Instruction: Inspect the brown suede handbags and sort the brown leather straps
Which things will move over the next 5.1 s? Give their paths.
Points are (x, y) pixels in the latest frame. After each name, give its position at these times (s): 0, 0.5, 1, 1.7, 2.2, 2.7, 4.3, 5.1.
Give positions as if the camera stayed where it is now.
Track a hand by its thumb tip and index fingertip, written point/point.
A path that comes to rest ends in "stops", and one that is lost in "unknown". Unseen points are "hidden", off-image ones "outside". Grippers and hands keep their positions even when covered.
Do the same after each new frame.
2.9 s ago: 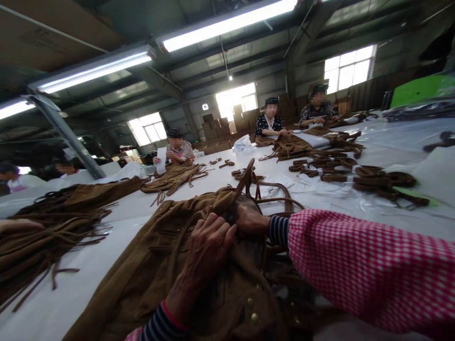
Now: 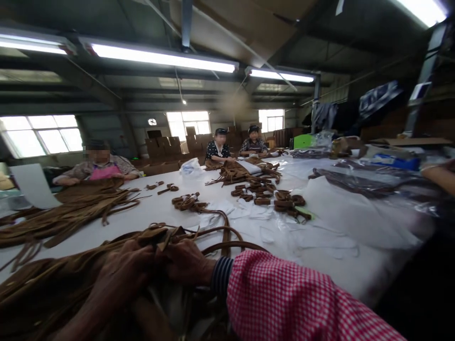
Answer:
brown suede handbag: (92, 289) (121, 272) (104, 304) (115, 308) (118, 308) (121, 309) (106, 297) (100, 323)
coiled brown leather strap with white band: hidden hidden hidden hidden hidden hidden (269, 194) (299, 235)
right hand: (162, 272)/(154, 268) (168, 243)/(172, 244) (246, 231)/(245, 234) (302, 249)/(315, 258) (361, 275)/(376, 282) (308, 240)/(313, 245) (261, 199)/(263, 198) (299, 224)/(305, 227)

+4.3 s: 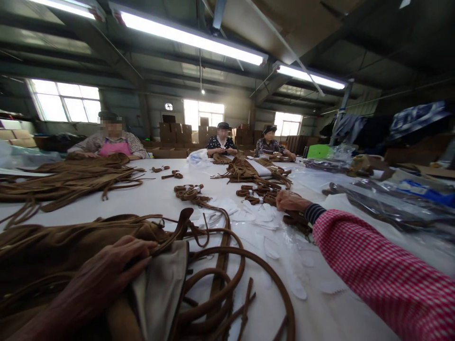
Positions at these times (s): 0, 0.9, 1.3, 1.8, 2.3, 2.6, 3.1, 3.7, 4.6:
brown suede handbag: (85, 282) (71, 312) (91, 306) (103, 291) (113, 278) (103, 290) (94, 300) (99, 293) (86, 319)
coiled brown leather strap with white band: (279, 201) (311, 256) (309, 258) (311, 256) (308, 251) (323, 235) (306, 240) (281, 265) (281, 265)
right hand: (270, 205)/(272, 204) (315, 244)/(320, 250) (308, 251)/(313, 258) (336, 251)/(339, 255) (323, 253)/(322, 259) (324, 233)/(327, 235) (300, 226)/(308, 228) (309, 261)/(315, 265) (304, 297)/(308, 298)

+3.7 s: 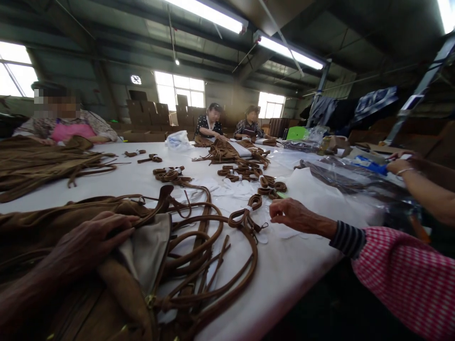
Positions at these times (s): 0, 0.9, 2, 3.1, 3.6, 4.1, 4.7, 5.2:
brown suede handbag: (82, 265) (72, 286) (72, 285) (68, 289) outside outside outside outside
coiled brown leather strap with white band: (247, 214) (247, 214) (247, 214) (247, 222) (225, 235) (167, 284) (173, 274) (170, 275)
left hand: (134, 229)/(138, 223) (136, 228)/(141, 220) (134, 229)/(138, 220) (133, 230)/(139, 223) (133, 232)/(139, 228) (133, 234)/(140, 232) (130, 236)/(137, 237) (132, 235)/(138, 237)
right hand: (272, 219)/(276, 221) (265, 242)/(268, 243) (282, 237)/(288, 241) (270, 226)/(267, 230) (250, 231)/(251, 232) (152, 254)/(148, 258) (142, 245)/(145, 246) (141, 243)/(143, 245)

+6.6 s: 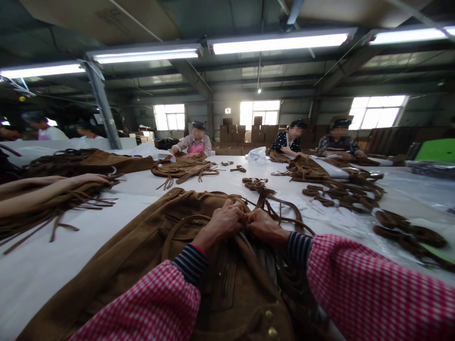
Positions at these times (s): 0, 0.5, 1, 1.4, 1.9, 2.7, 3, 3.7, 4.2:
brown suede handbag: (174, 260) (186, 244) (197, 228) (180, 267) (181, 266) (183, 263) (184, 262) (185, 265) (186, 267)

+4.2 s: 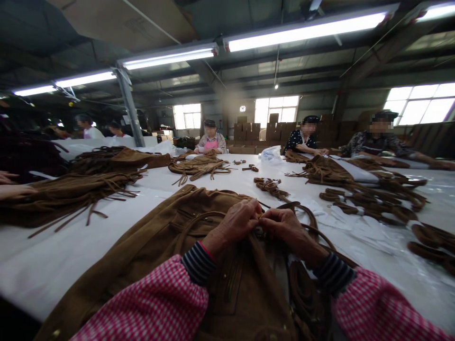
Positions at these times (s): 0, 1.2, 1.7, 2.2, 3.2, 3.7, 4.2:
brown suede handbag: (193, 261) (194, 261) (195, 262) (194, 256) (216, 262) (218, 256) (218, 245)
coiled brown leather strap with white band: (298, 277) (299, 277) (300, 278) (300, 275) (286, 263) hidden hidden
left hand: (257, 223)/(260, 216) (258, 219)/(260, 219) (257, 220)/(260, 222) (257, 224)/(261, 212) (261, 210)/(252, 195) (258, 203)/(251, 191) (256, 205)/(251, 197)
right hand: (259, 221)/(261, 227) (263, 216)/(263, 223) (261, 218)/(264, 225) (262, 216)/(264, 223) (279, 231)/(274, 228) unknown

